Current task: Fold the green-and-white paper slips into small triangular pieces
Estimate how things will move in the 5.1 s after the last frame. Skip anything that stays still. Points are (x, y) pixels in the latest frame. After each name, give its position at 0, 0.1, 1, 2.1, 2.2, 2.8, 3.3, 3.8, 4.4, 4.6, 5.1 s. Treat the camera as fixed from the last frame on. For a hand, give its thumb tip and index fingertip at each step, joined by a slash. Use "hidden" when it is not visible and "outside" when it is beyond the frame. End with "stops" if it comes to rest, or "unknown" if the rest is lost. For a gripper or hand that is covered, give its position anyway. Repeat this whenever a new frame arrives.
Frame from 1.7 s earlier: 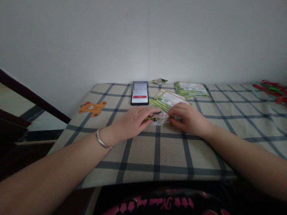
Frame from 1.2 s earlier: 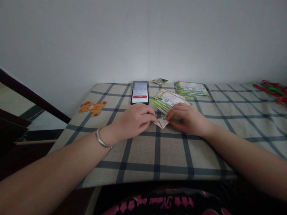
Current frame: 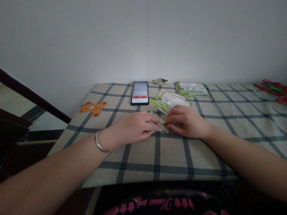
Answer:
folded green-and-white paper slip: (160, 122) (160, 123) (160, 130) (158, 129) (158, 128) (159, 125) (160, 123) stops
left hand: (153, 131)/(160, 130) (152, 130)/(160, 130) (151, 124)/(156, 125) (153, 126)/(155, 127) (153, 126)/(156, 127) (157, 136)/(156, 130) (154, 129)/(151, 129) (156, 127)/(151, 126) (156, 126)/(152, 125) (156, 126)/(152, 124) (154, 124)/(151, 124)
right hand: (168, 126)/(166, 126) (169, 123)/(166, 123) (168, 129)/(160, 123) (168, 128)/(162, 124) (167, 128)/(163, 126) (165, 128)/(169, 129) (166, 130)/(166, 129) (166, 125)/(169, 127) stops

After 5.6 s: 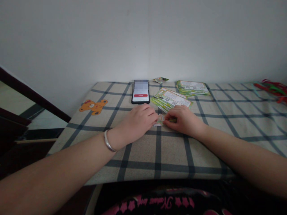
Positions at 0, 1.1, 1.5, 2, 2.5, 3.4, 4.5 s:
left hand: (156, 122)/(154, 121) (153, 128)/(159, 126) (153, 128)/(158, 127) (150, 126)/(154, 128) (146, 126)/(148, 130) (152, 124)/(149, 124) (157, 128)/(159, 115)
right hand: (165, 122)/(166, 122) (168, 126)/(165, 127) (170, 125)/(168, 127) (175, 123)/(172, 126) (180, 121)/(176, 126) (180, 120)/(175, 123) (168, 126)/(164, 123)

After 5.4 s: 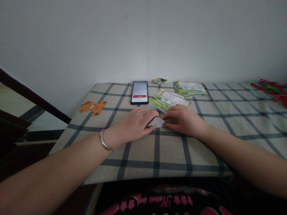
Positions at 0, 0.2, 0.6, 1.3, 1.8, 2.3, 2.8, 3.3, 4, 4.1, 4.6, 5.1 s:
folded green-and-white paper slip: (157, 122) (157, 122) (157, 120) (157, 118) (157, 118) (158, 119) (162, 118) (162, 118) (162, 117) (161, 116) (159, 118) (161, 120)
left hand: (153, 127)/(157, 118) (153, 126)/(157, 119) (156, 124)/(157, 118) (155, 120)/(156, 117) (156, 121)/(156, 118) (156, 122)/(158, 120) (157, 123)/(155, 122) (156, 123)/(156, 123) (157, 123)/(156, 121) stops
right hand: (165, 125)/(164, 121) (164, 124)/(166, 124) (164, 121)/(165, 120) (166, 116)/(167, 115) (167, 116)/(165, 115) (165, 118)/(165, 118) (165, 119)/(166, 119) (166, 119)/(166, 118) (165, 117)/(168, 115) (165, 117)/(166, 113) (164, 118)/(164, 119) (167, 121)/(167, 122)

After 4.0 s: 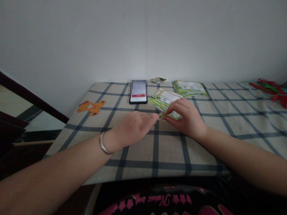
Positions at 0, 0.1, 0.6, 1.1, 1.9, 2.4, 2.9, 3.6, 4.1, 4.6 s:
folded green-and-white paper slip: (161, 116) (160, 116) (158, 117) (159, 119) (156, 122) (150, 127) (152, 125) (160, 125) (160, 122) (156, 117)
left hand: (156, 122)/(154, 120) (156, 123)/(155, 119) (157, 120)/(156, 117) (156, 121)/(153, 122) (155, 120)/(155, 126) (157, 121)/(156, 128) (157, 120)/(156, 126) (157, 124)/(154, 127) (156, 122)/(155, 125) (152, 117)/(153, 120)
right hand: (164, 117)/(167, 115) (163, 117)/(164, 112) (163, 118)/(162, 118) (165, 120)/(165, 122) (166, 122)/(161, 121) (164, 124)/(159, 122) (164, 123)/(161, 122) (162, 127)/(162, 127) (164, 125)/(164, 126) (162, 120)/(161, 120)

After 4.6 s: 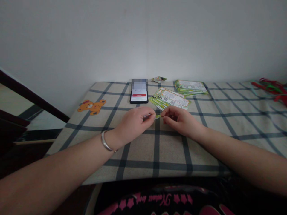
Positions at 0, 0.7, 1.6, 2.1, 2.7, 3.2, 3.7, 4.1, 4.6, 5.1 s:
folded green-and-white paper slip: (157, 117) (157, 116) (154, 112) (155, 111) (157, 114) (160, 115) (156, 118) (155, 116) (155, 116) (157, 116)
left hand: (153, 116)/(154, 120) (154, 116)/(155, 117) (155, 118)/(152, 107) (153, 109)/(155, 108) (152, 114)/(151, 117) (156, 117)/(158, 115) (159, 122)/(161, 112) (156, 119)/(157, 115) (156, 119)/(155, 117) (155, 120)/(154, 120)
right hand: (163, 120)/(162, 119) (167, 112)/(168, 115) (160, 123)/(161, 124) (163, 117)/(165, 117) (168, 110)/(168, 112) (165, 116)/(165, 116) (165, 118)/(163, 120) (167, 117)/(163, 114) (164, 117)/(164, 115) (164, 118)/(163, 118)

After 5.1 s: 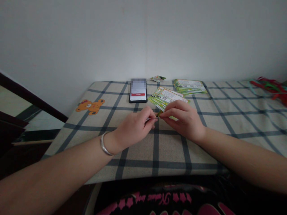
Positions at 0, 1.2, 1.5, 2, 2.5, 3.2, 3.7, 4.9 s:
right hand: (163, 118)/(162, 118) (163, 118)/(164, 119) (163, 119)/(163, 119) (163, 118)/(166, 119) (162, 118)/(162, 117) (164, 122)/(165, 122) (164, 116)/(164, 117) (161, 124)/(164, 124)

